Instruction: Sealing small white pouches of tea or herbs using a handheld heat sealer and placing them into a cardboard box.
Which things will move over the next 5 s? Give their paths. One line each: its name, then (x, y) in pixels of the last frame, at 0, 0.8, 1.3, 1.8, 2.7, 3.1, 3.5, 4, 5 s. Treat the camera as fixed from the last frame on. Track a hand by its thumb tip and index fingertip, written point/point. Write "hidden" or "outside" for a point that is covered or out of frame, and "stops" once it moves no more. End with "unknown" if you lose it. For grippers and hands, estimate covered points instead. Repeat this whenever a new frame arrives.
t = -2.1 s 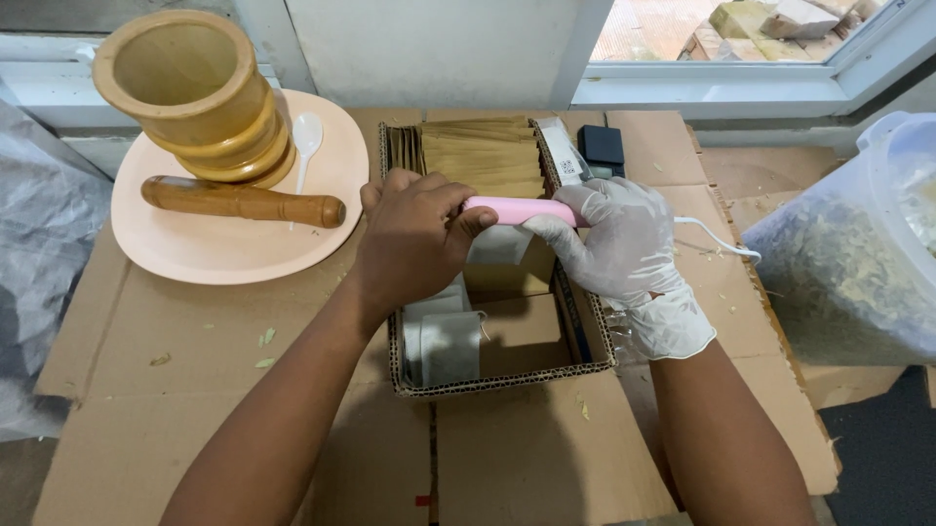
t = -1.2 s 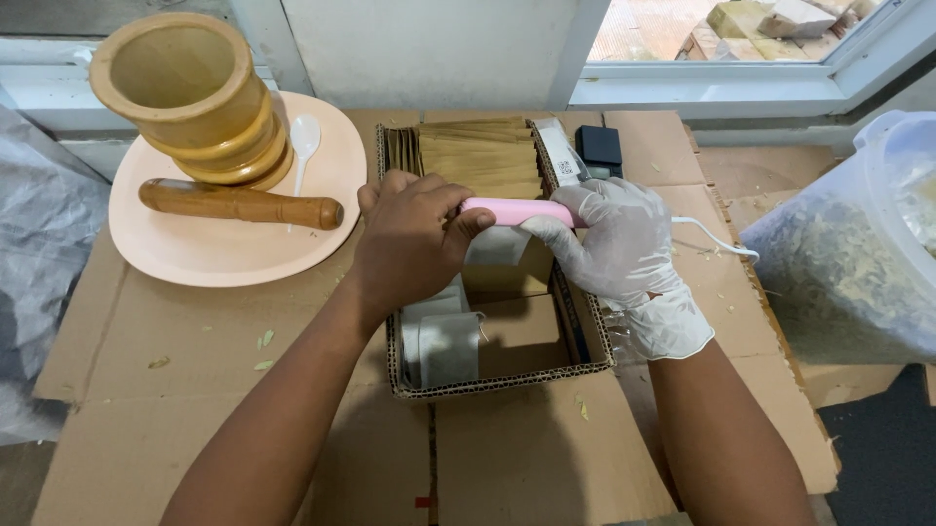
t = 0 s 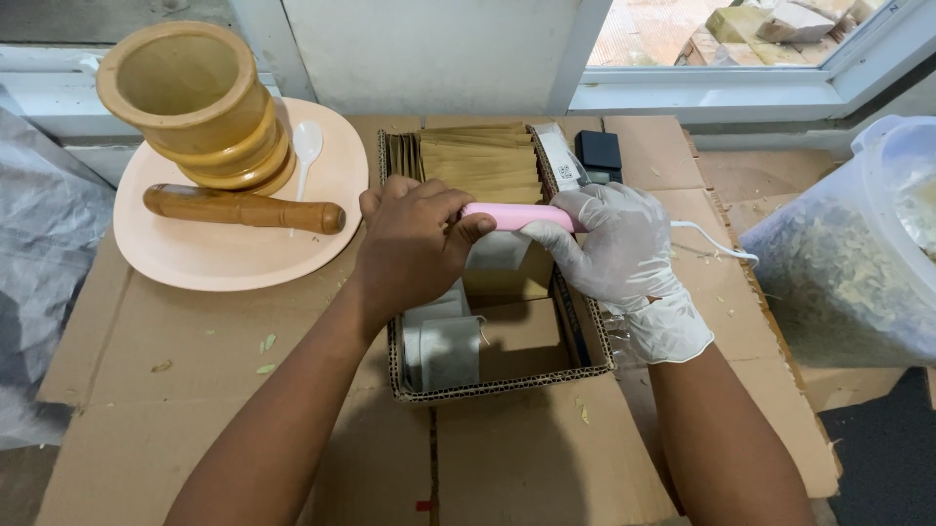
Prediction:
pink handheld heat sealer: (556, 218) (557, 218) (558, 220) (565, 223) (565, 220) (570, 221) (641, 204) (723, 221) (694, 210)
white tea pouch: (499, 248) (500, 250) (502, 251) (507, 255) (505, 277) stops
left hand: (496, 221)/(472, 217) (498, 222)/(474, 215) (494, 222)/(475, 219) (502, 224)/(482, 216) (506, 230)/(479, 210) (514, 239)/(483, 208) (556, 236)/(543, 163) (643, 217)/(646, 183) (624, 177)/(625, 187)
right hand: (531, 228)/(558, 221) (530, 226)/(556, 221) (534, 230)/(559, 221) (536, 233)/(561, 217) (540, 235)/(561, 210) (541, 237)/(564, 201) (604, 239)/(630, 171) (681, 244)/(711, 208) (670, 196)/(684, 186)

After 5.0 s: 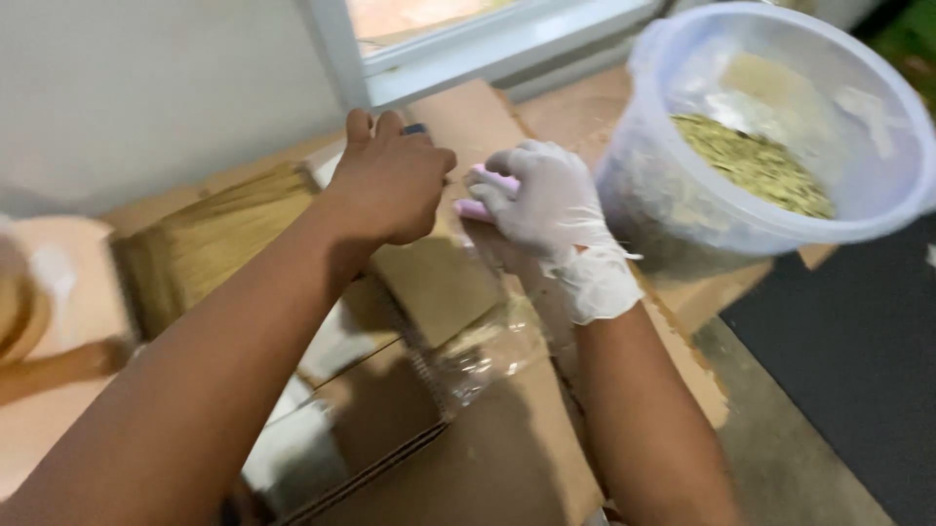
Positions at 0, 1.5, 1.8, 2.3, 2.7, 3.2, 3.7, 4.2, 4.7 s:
pink handheld heat sealer: (502, 194) (541, 216) stops
brown paper envelope: (434, 278) (434, 278) (432, 276) (428, 268) (413, 236) (311, 262) (256, 335) (229, 332) (240, 326)
left hand: (421, 184)/(434, 189) (411, 241)/(403, 227) (404, 229)/(405, 233) (410, 220)/(405, 213) (403, 199)/(395, 168) (264, 235)/(217, 202) (309, 387)/(211, 255) (282, 347)/(191, 255) (287, 346)/(252, 282)
right hand: (477, 185)/(491, 168) (443, 279)/(456, 247) (438, 290)/(457, 248) (439, 280)/(462, 249) (444, 251)/(462, 216) (364, 259)/(364, 199) (319, 294)/(319, 225) (268, 301)/(257, 220) (284, 307)/(280, 235)

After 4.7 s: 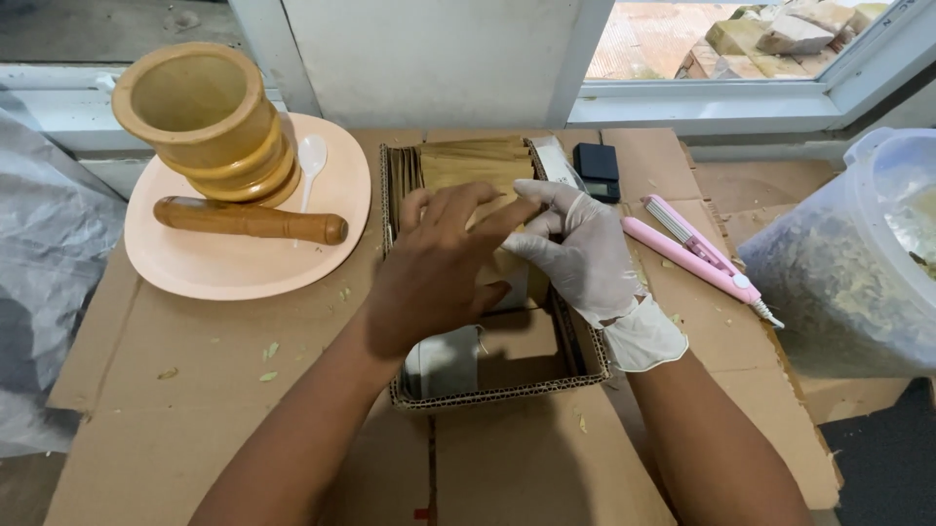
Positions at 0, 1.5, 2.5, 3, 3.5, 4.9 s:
brown paper envelope: (490, 234) (467, 223) stops
left hand: (499, 267)/(529, 202) (511, 247)/(516, 198) (468, 253)/(454, 175) (481, 225)/(470, 168) (450, 250)/(468, 166) (471, 242)/(454, 189)
right hand: (508, 237)/(519, 184) (503, 240)/(531, 157) (495, 233)/(514, 167) (498, 233)/(528, 155) (501, 228)/(529, 156) (501, 231)/(536, 144)

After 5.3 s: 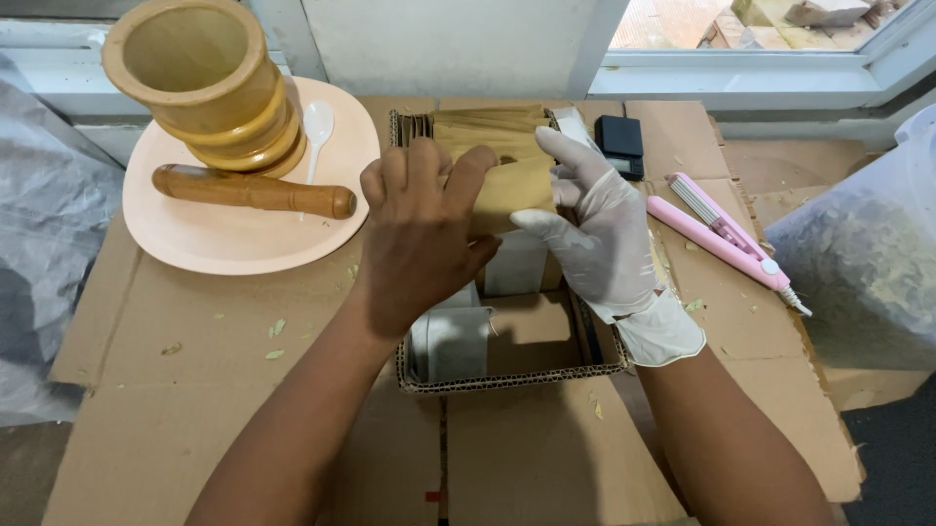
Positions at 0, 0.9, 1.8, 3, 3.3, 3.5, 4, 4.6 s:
left hand: (486, 221)/(482, 159) (523, 214)/(491, 154) (498, 259)/(471, 151) (536, 223)/(494, 133) (526, 216)/(469, 138) (537, 242)/(469, 146) (521, 234)/(489, 139) (531, 238)/(481, 123)
right hand: (519, 213)/(544, 133) (533, 210)/(544, 136) (536, 198)/(569, 111) (516, 209)/(592, 87) (515, 220)/(581, 98) (520, 210)/(582, 101) (508, 226)/(563, 113) (515, 221)/(579, 103)

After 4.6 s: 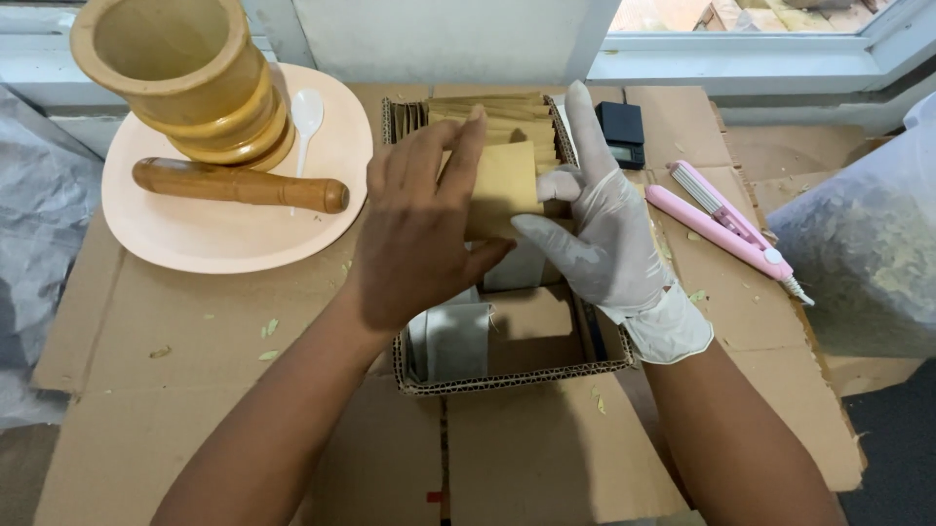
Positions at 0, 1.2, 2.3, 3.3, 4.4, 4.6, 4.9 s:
white tea pouch: (516, 263) (516, 263) (516, 263) (516, 263) (514, 249) (513, 249) (523, 231)
left hand: (532, 234)/(479, 115) (519, 214)/(468, 114) (501, 204)/(507, 126) (491, 192)/(511, 166) (474, 205)/(501, 154) (477, 200)/(502, 149) (486, 203)/(501, 147)
right hand: (517, 217)/(582, 93) (564, 191)/(574, 115) (510, 212)/(565, 102) (515, 218)/(594, 85) (544, 222)/(538, 196) (545, 216)/(538, 209) (523, 205)/(542, 200)

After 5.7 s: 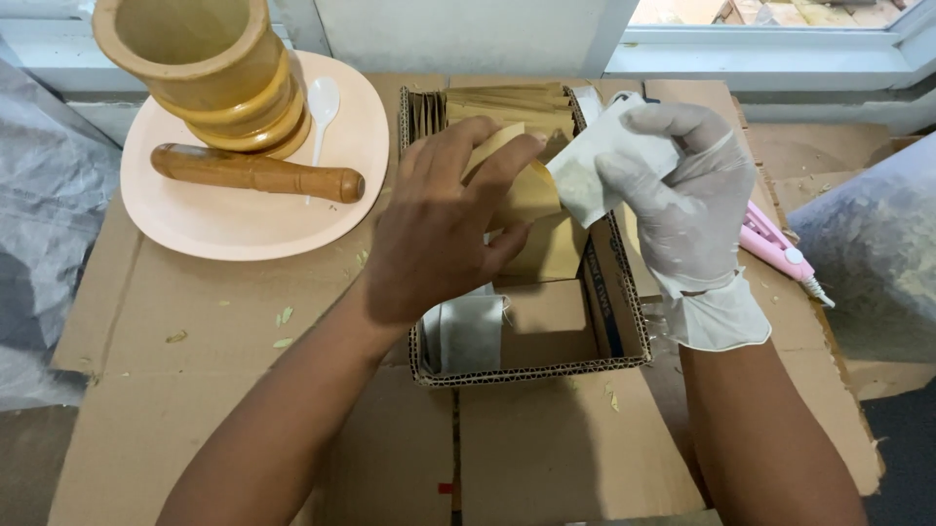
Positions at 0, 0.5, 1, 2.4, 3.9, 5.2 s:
brown paper envelope: (507, 178) (509, 179) (512, 187) (517, 185) (508, 178) (524, 198)
white tea pouch: (608, 159) (611, 154) (596, 155) (592, 133) (593, 171) (584, 195)
left hand: (522, 212)/(532, 141) (523, 221)/(534, 150) (527, 221)/(538, 144) (537, 230)/(520, 121) (518, 218)/(510, 107) (501, 235)/(540, 135)
right hand: (606, 157)/(638, 124) (619, 155)/(644, 133) (598, 160)/(621, 132) (573, 178)/(669, 76) (555, 194)/(653, 79) (552, 232)/(583, 103)

